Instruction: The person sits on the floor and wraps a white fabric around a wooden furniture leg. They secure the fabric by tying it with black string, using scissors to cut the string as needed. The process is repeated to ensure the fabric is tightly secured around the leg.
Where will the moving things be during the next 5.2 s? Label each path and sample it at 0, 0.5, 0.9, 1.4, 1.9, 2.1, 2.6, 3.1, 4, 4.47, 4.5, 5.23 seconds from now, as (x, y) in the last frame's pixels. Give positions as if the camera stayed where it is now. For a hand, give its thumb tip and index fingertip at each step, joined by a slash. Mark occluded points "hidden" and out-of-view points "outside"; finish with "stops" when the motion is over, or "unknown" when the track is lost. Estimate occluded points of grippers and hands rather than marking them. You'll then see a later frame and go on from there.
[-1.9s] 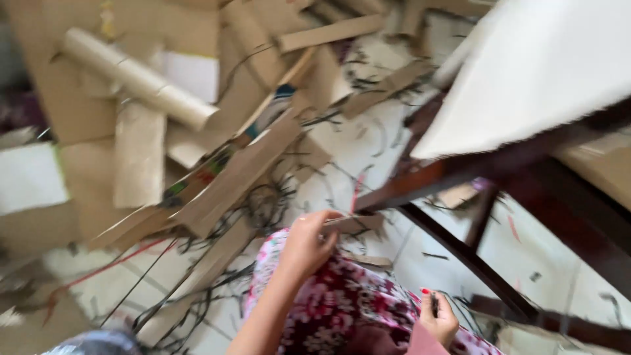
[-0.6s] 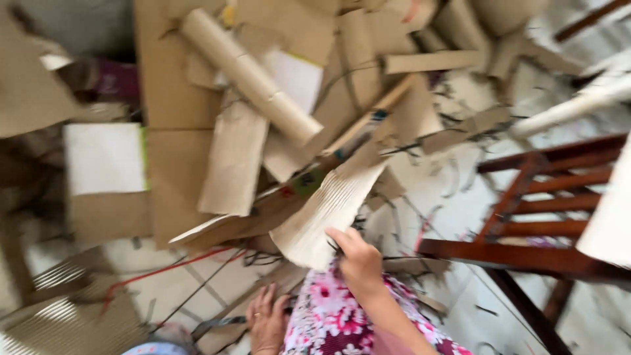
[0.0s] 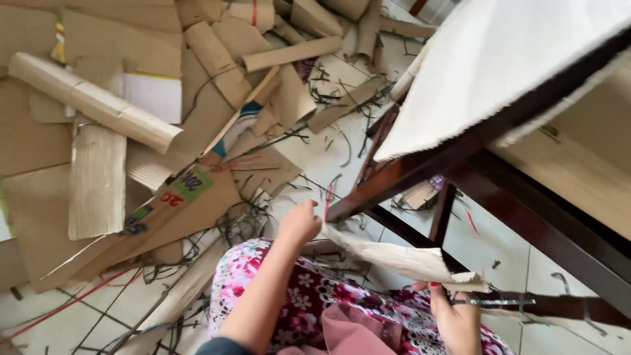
corrugated cardboard strip: (399, 258) (413, 242) (377, 195) (382, 203) (404, 223) (395, 217) (378, 199) stops
black string: (483, 302) (506, 294) (446, 248) (419, 240) (455, 263) (448, 261) (396, 242) (394, 245) (415, 273) (491, 279) (499, 283) (445, 260)
left hand: (315, 218)/(314, 204) (331, 260)/(330, 260) (362, 278)/(330, 273) (342, 278)/(340, 272) (303, 197)/(301, 174) (304, 197)/(307, 190) (365, 239)/(333, 187) (396, 265)/(394, 240) (400, 251)/(404, 253) (506, 280)/(498, 281) (518, 284)/(507, 283) (410, 218)/(414, 220)
right hand: (433, 281)/(416, 288) (445, 270)/(424, 277) (407, 211)/(396, 221) (416, 214)/(414, 231) (444, 235)/(434, 243) (433, 231)/(422, 235) (411, 241)/(409, 233) (395, 262)/(395, 262) (434, 289)/(431, 283) (477, 293)/(482, 279) (483, 296)/(490, 284) (463, 269)/(462, 259)

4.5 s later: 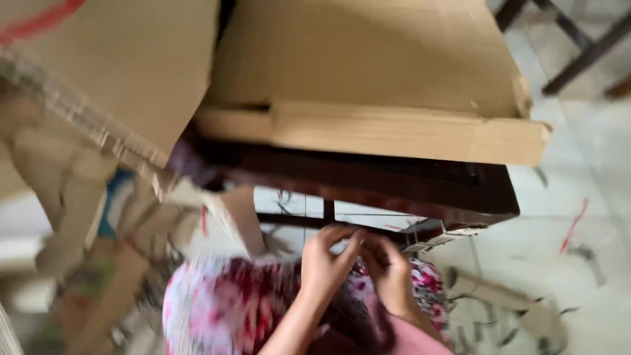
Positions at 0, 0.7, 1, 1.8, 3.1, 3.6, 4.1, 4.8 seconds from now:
corrugated cardboard strip: (237, 219) (237, 219) (237, 219) (249, 204) (256, 250) (265, 291) stops
black string: (361, 237) (286, 248) (298, 205) (268, 192) (272, 189) (262, 193) (285, 195) (227, 212)
left hand: (360, 235)/(359, 236) (219, 234)/(225, 234) (197, 217)/(193, 207) (207, 200)/(215, 186) (211, 264)/(201, 236) (162, 258)/(188, 232) (209, 197)/(196, 174) (221, 210)/(222, 204)
right hand: (363, 252)/(364, 238) (321, 242)/(321, 232) (322, 218)/(325, 212) (278, 196)/(275, 191) (286, 192)/(288, 186) (267, 197)/(268, 192) (282, 196)/(277, 200) (272, 211)/(272, 205)

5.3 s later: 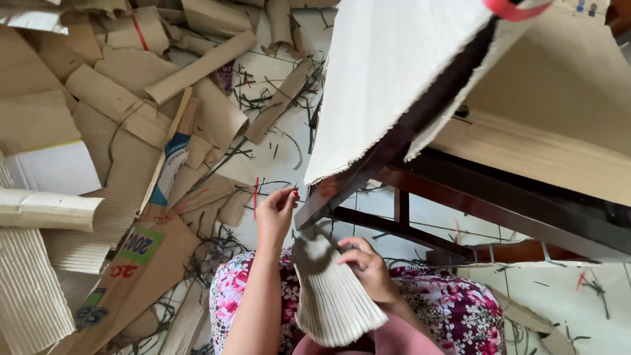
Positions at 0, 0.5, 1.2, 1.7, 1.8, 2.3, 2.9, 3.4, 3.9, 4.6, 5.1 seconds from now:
corrugated cardboard strip: (330, 288) (316, 207) (325, 207) (328, 201) (322, 210) (338, 197) (332, 200) (336, 195) (338, 190) (330, 199) (330, 199)
black string: (294, 190) (290, 188) (297, 179) (293, 177) (295, 185) (315, 166) (329, 188) (350, 209) (356, 204) (340, 205) (336, 206)
left hand: (295, 195)/(296, 189) (285, 195)/(287, 187) (286, 185)/(290, 181) (279, 180)/(284, 175) (276, 187)/(283, 184) (308, 187)/(311, 180) (312, 214)/(317, 217) (342, 213)/(345, 214) (349, 205)/(342, 204) (339, 209)/(327, 201) (347, 214)/(340, 208)
right hand: (339, 271)/(338, 265) (340, 220)/(348, 208) (346, 204)/(345, 193) (351, 208)/(361, 192) (343, 211)/(363, 195) (354, 220)/(347, 214) (349, 214)/(326, 196) (352, 216)/(357, 208) (361, 227)/(357, 220) (341, 202)/(338, 204) (346, 215)/(342, 215)

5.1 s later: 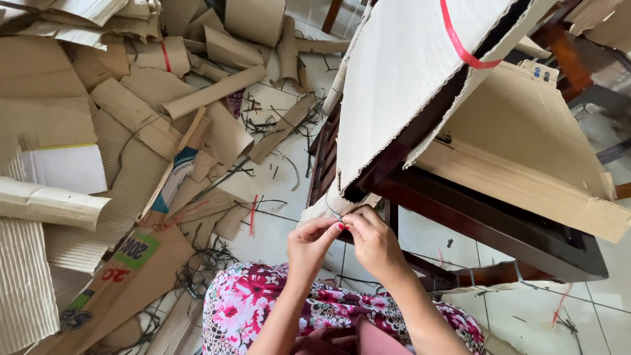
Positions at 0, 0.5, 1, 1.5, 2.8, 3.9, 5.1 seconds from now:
black string: (337, 215) (348, 216) (342, 206) (341, 209) (352, 208) (349, 208) (344, 208)
left hand: (346, 223)/(340, 218) (336, 207)/(332, 213) (321, 205)/(323, 208) (339, 216)/(326, 202) (344, 209)/(347, 215) (342, 210)/(339, 213) (316, 197)/(326, 195)
right hand: (346, 223)/(342, 223) (357, 219)/(358, 226) (364, 224)/(354, 227) (351, 215)/(351, 223) (350, 219)/(349, 224) (351, 214)/(350, 214) (363, 213)/(358, 220)

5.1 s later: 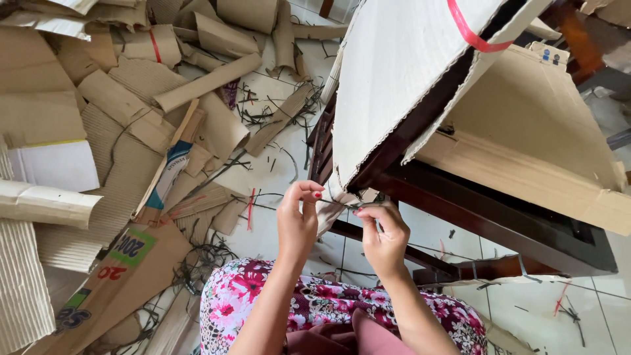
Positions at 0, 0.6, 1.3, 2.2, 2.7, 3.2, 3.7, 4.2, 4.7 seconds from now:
black-handled scissors: hidden hidden hidden hidden hidden (435, 281) (468, 281) (476, 299) (371, 299)
short dark string scrap: hidden hidden hidden hidden hidden hidden hidden (524, 294) (458, 281)
left hand: (313, 191)/(322, 190) (337, 305)/(338, 296) outside/(343, 354) (348, 321)/(352, 326) (398, 347)/(434, 332) (399, 346)/(427, 307) (392, 338)/(407, 303) (447, 315)/(446, 306) (380, 325)/(378, 316)
right hand: (361, 208)/(356, 216) (346, 291)/(347, 283) (328, 289)/(321, 282) (373, 283)/(379, 278) (447, 299)/(446, 301) (440, 296)/(437, 297) (463, 286)/(464, 279) (509, 305)/(508, 298) (456, 275)/(456, 266)

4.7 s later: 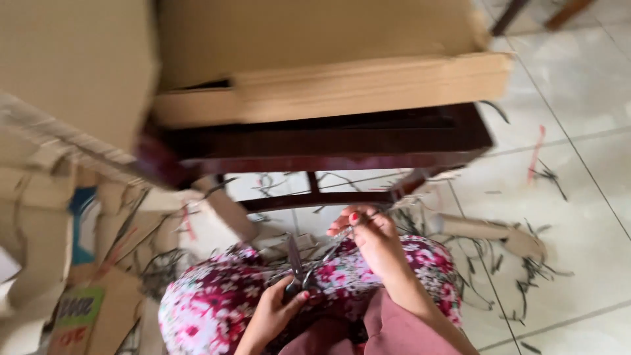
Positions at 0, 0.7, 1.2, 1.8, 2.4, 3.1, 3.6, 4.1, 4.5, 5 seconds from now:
black string: (215, 187) (215, 187) (215, 187) (215, 187) (215, 187) (223, 193) (214, 201) (209, 201) (193, 197) (193, 197)
black-handled scissors: (297, 271) (264, 260) (267, 264) (264, 264) (322, 259) (310, 268) (302, 250) (277, 227) (313, 248) hidden
short dark string scrap: (353, 227) (343, 207) (319, 220) hidden hidden hidden hidden hidden hidden hidden
left hand: (309, 293)/(310, 283) (274, 278)/(281, 255) (277, 284)/(293, 263) (268, 275)/(275, 254) (171, 230)/(243, 193) (208, 199)/(228, 203) (207, 217)/(219, 227) (209, 227)/(219, 237) (179, 246)/(216, 226) (241, 264)/(248, 260)
right hand: (351, 221)/(344, 214) (345, 189)/(316, 199) (312, 227)/(306, 205) (299, 281)/(292, 258) (311, 280)/(309, 265) (305, 288)/(298, 278) (316, 275)/(306, 273) (291, 247)/(293, 247) (313, 256)/(312, 259) (276, 247)/(271, 225)

